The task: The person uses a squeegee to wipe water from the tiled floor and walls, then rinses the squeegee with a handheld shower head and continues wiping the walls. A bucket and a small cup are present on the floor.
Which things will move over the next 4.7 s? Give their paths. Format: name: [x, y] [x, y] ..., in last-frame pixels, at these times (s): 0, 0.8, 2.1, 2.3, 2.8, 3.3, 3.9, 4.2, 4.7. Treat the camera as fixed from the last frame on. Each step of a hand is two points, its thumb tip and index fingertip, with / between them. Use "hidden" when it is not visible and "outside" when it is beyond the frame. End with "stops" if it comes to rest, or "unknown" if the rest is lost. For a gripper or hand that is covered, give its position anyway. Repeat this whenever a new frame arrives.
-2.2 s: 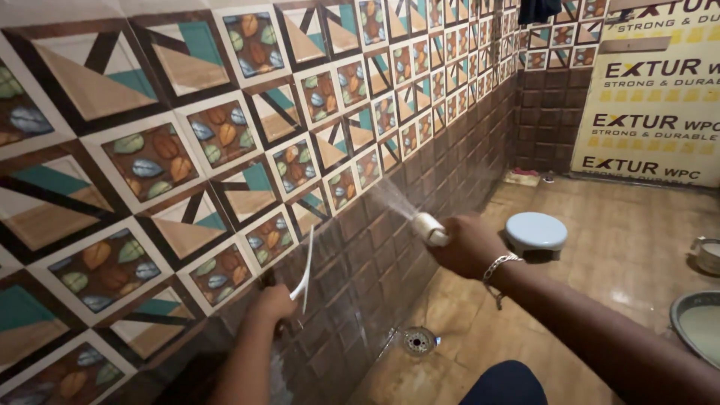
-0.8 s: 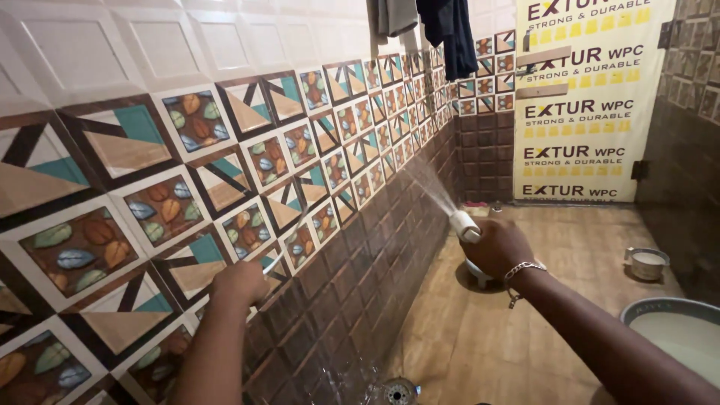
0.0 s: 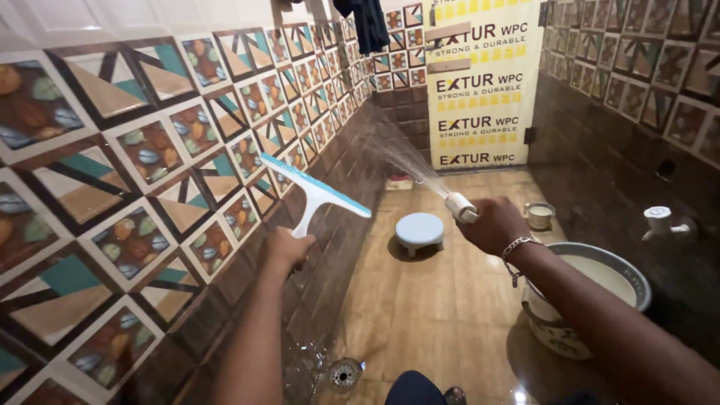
white and blue squeegee: [312, 204] [371, 224] [426, 232] [439, 232] [530, 213] [510, 208] [534, 255] [548, 217] [528, 158]
white handheld sprayer with hose: [464, 209] [522, 232] [550, 283] [576, 282] outside outside outside outside outside
left hand: [313, 238]/[301, 250] [370, 250]/[356, 245] [435, 258]/[426, 263] [445, 256]/[434, 257] [530, 241]/[514, 244] [511, 236]/[495, 234] [531, 279]/[515, 278] [545, 244]/[527, 241] [529, 187]/[513, 182]
right hand: [455, 214]/[463, 217] [515, 242]/[523, 235] [540, 288]/[553, 294] [573, 284]/[584, 293] outside outside outside outside outside

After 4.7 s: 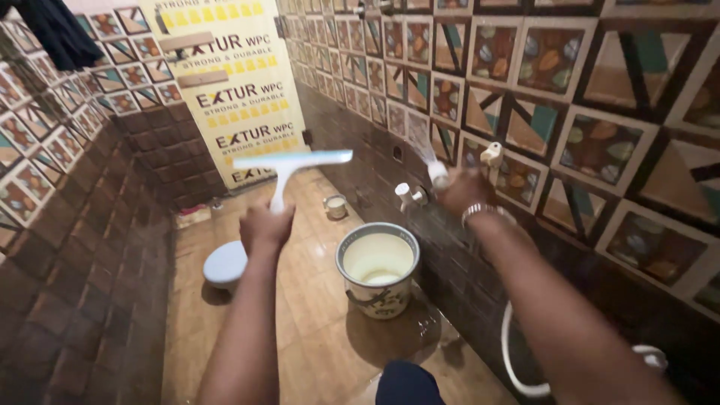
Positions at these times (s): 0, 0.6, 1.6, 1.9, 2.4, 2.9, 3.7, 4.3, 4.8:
white and blue squeegee: [282, 175] [231, 224] [182, 248] [174, 244] [181, 241] [187, 239] [300, 192] [125, 262] outside
white handheld sprayer with hose: [440, 175] [394, 200] [359, 172] [362, 143] [339, 107] [341, 131] [496, 180] [341, 211] [183, 269]
left hand: [293, 205]/[279, 203] [243, 253]/[229, 251] [198, 275]/[181, 277] [191, 271]/[178, 273] unknown
right hand: [439, 183]/[448, 182] [398, 198]/[406, 201] [371, 178]/[380, 177] [369, 149]/[379, 153] [348, 121]/[358, 124] [355, 141]/[358, 143] [487, 193]/[491, 191] [352, 211]/[356, 210] [212, 263]/[220, 260]

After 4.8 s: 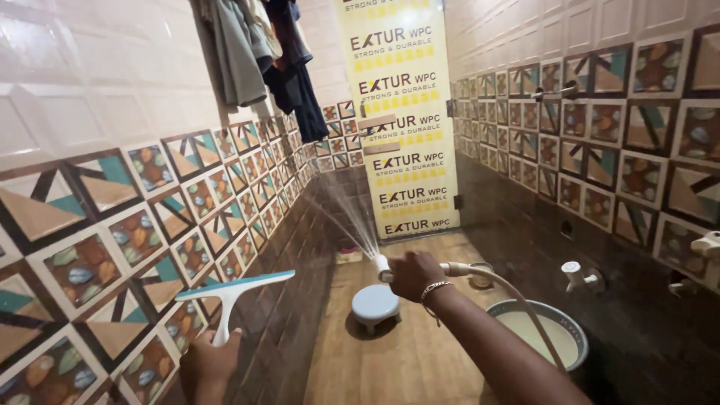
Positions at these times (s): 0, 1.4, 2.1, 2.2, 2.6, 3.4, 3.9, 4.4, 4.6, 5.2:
white and blue squeegee: [227, 304] [312, 268] [480, 180] [496, 173] [529, 148] [501, 137] [517, 105] [529, 110] [557, 102] [548, 84]
white handheld sprayer with hose: [386, 270] [425, 264] [680, 176] [693, 183] [671, 197] [664, 187] [604, 151] hidden hidden hidden
left hand: [239, 331]/[225, 340] [317, 284]/[307, 291] [475, 196]/[465, 199] [491, 187]/[480, 193] [525, 160]/[511, 172] [491, 145]/[490, 155] [502, 119]/[508, 123] [500, 121]/[508, 125] [494, 123]/[496, 130] [446, 125]/[444, 131]
right hand: [393, 276]/[398, 276] [434, 295]/[437, 291] [686, 221]/[716, 216] [699, 230]/outside [673, 243]/[700, 233] [680, 234]/outside [505, 142]/[509, 147] [502, 134]/[508, 131] [528, 126]/[531, 123] [534, 97]/[528, 108]

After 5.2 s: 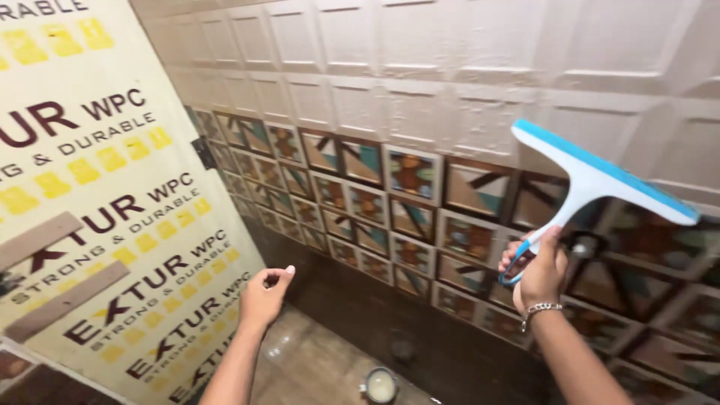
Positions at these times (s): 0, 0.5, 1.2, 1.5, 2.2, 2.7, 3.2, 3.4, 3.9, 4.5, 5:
white and blue squeegee: [578, 197] [423, 148] [326, 115] [318, 105] [325, 149] [331, 184] [327, 138] [334, 177] [333, 185] [311, 145] [318, 183]
left hand: [289, 269]/[282, 277] [240, 224]/[235, 230] [225, 140]/[215, 128] [235, 142]/[220, 109] [260, 152]/[246, 110] [265, 160]/[252, 115] [265, 160]/[252, 115] [265, 160]/[250, 114] [266, 159]/[253, 115] [261, 165]/[252, 116] [266, 156]/[258, 112]
right hand: [558, 229]/[526, 241] [411, 175]/[401, 191] [312, 136]/[312, 156] [304, 129]/[302, 149] [317, 173]/[316, 190] [319, 202]/[316, 215] [316, 161]/[311, 178] [322, 197]/[316, 213] [320, 203]/[315, 218] [304, 164]/[308, 176] [328, 197]/[345, 207]

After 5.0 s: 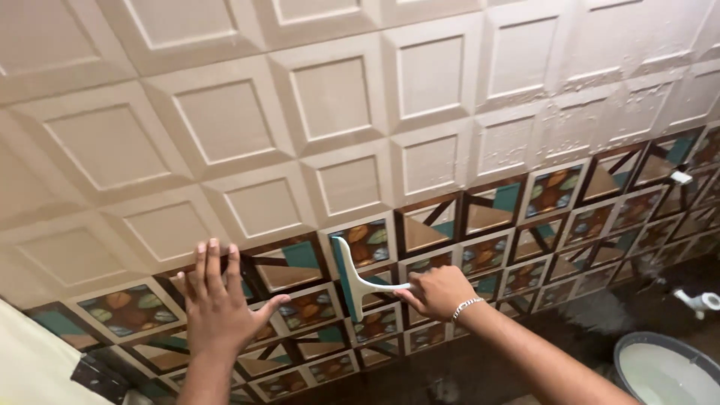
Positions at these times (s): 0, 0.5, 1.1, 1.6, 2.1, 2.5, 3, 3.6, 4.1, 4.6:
white and blue squeegee: [362, 286] [498, 198] [618, 178] [643, 146] [525, 144] [481, 247] [508, 208] [496, 269] [500, 220] [501, 217]
left hand: [287, 302]/[230, 245] [369, 257]/[339, 207] [405, 243]/[378, 185] [423, 251]/[391, 195] [416, 255]/[383, 202] [405, 259]/[371, 203] [395, 263]/[360, 210] [391, 263]/[355, 210] stops
right hand: [399, 293]/[423, 290] [546, 207]/[568, 205] [636, 202]/[634, 232] [641, 175]/[606, 202] [529, 182]/[505, 217] [501, 272]/[505, 296] [518, 238]/[511, 269] [507, 290]/[507, 323] [510, 252]/[505, 283] [511, 245]/[503, 271]

